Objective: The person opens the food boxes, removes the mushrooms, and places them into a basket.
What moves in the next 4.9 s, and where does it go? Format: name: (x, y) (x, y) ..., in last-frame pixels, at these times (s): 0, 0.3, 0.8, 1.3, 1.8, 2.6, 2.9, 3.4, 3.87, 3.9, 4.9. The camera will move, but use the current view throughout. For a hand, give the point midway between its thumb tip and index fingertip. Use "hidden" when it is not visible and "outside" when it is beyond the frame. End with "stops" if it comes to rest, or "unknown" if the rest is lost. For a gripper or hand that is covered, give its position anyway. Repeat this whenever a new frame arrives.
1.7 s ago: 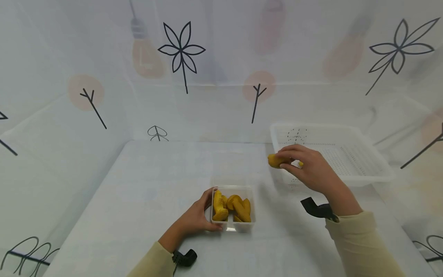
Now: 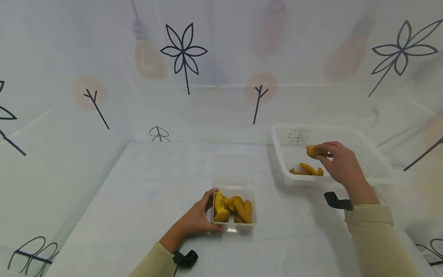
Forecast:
yellow mushroom: (315, 152) (320, 154) (328, 156) (334, 161) (333, 164) (330, 172) stops
right hand: (325, 154) (330, 155) (337, 158) (342, 161) (341, 165) (339, 164) (331, 162) (321, 159) (309, 159) (308, 160) (280, 172)

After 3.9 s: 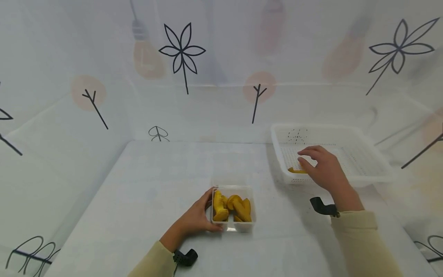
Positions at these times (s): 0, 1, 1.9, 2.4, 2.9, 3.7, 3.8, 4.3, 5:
right hand: (306, 158) (278, 170) (253, 189) (243, 195) (238, 201) (235, 206) (235, 206) (238, 205) (240, 198)

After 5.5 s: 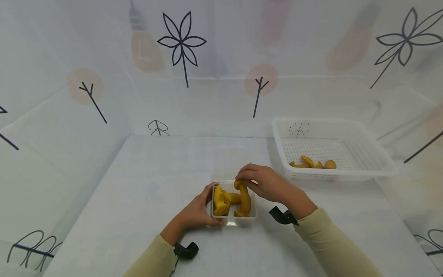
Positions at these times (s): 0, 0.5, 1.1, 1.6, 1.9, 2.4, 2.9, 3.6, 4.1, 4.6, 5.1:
yellow mushroom: (244, 192) (251, 183) (267, 168) (280, 160) (288, 153) (303, 149) (312, 147) (321, 144) (324, 141) (326, 143) (328, 148)
right hand: (245, 185) (255, 173) (275, 157) (290, 148) (299, 142) (314, 137) (327, 137) (337, 137) (340, 134) (341, 136) (340, 140)

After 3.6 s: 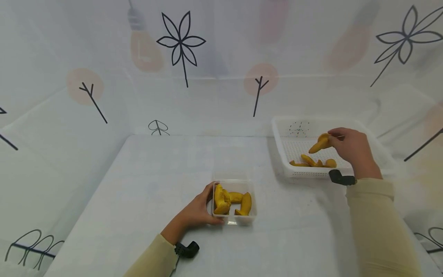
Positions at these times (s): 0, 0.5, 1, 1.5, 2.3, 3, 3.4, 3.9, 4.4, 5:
yellow mushroom: (320, 143) (324, 142) (326, 142) (328, 146) (330, 152) (321, 155) stops
right hand: (337, 136) (341, 133) (341, 135) (340, 139) (340, 145) (334, 143) (322, 141) (302, 143) (280, 151) (257, 171)

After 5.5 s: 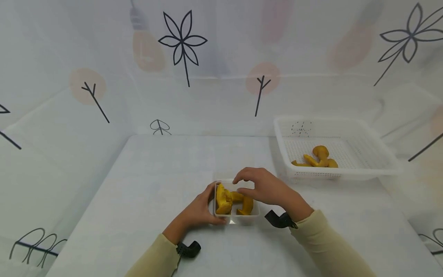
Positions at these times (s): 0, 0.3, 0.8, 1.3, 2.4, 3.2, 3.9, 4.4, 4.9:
yellow mushroom: (222, 201) (222, 201) (222, 201) (221, 200) (224, 197) (234, 184) (248, 167) (260, 156) (271, 144)
right hand: (242, 189) (236, 196) (229, 207) (227, 212) (231, 209) (240, 198) (256, 181) (269, 167) (282, 152)

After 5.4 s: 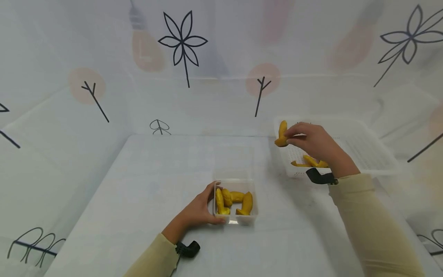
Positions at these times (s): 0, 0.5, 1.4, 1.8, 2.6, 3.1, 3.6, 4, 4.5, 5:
yellow mushroom: (282, 135) (292, 133) (291, 142) (291, 146) (293, 155) stops
right hand: (294, 140) (301, 136) (299, 140) (298, 144) (297, 145) (289, 143) (273, 152) (260, 166) (246, 183) (234, 198)

